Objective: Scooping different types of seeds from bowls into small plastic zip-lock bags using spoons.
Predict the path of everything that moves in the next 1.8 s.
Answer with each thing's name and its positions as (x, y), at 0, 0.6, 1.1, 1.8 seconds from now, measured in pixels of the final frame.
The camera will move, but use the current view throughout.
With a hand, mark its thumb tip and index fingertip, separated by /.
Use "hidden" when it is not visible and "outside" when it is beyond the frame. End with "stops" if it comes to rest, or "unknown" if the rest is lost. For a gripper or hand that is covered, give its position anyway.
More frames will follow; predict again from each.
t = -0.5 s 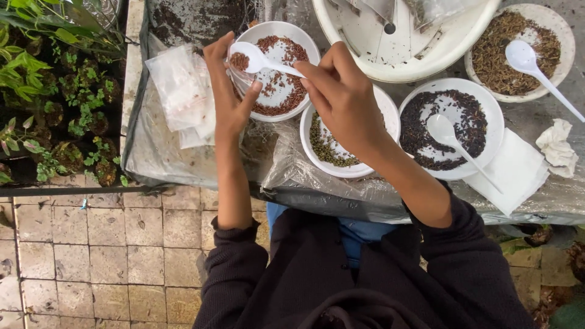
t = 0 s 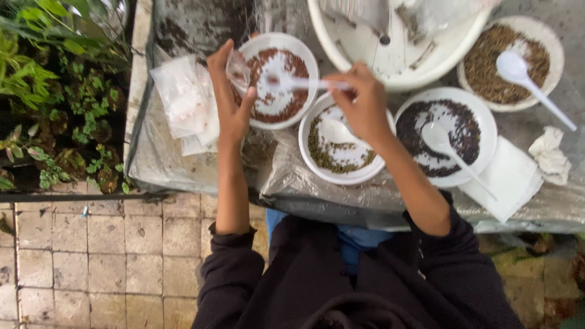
white plastic spoon: (297, 82) (289, 101) stops
small clear zip-lock bag: (238, 71) (349, 81) (372, 76) (358, 71)
left hand: (253, 89)/(230, 45) (327, 77)/(362, 60) (369, 103)/(364, 84) (361, 102)/(352, 105)
right hand: (331, 89)/(325, 76) (361, 94)/(355, 103) (377, 99)/(372, 98) (374, 102)/(372, 109)

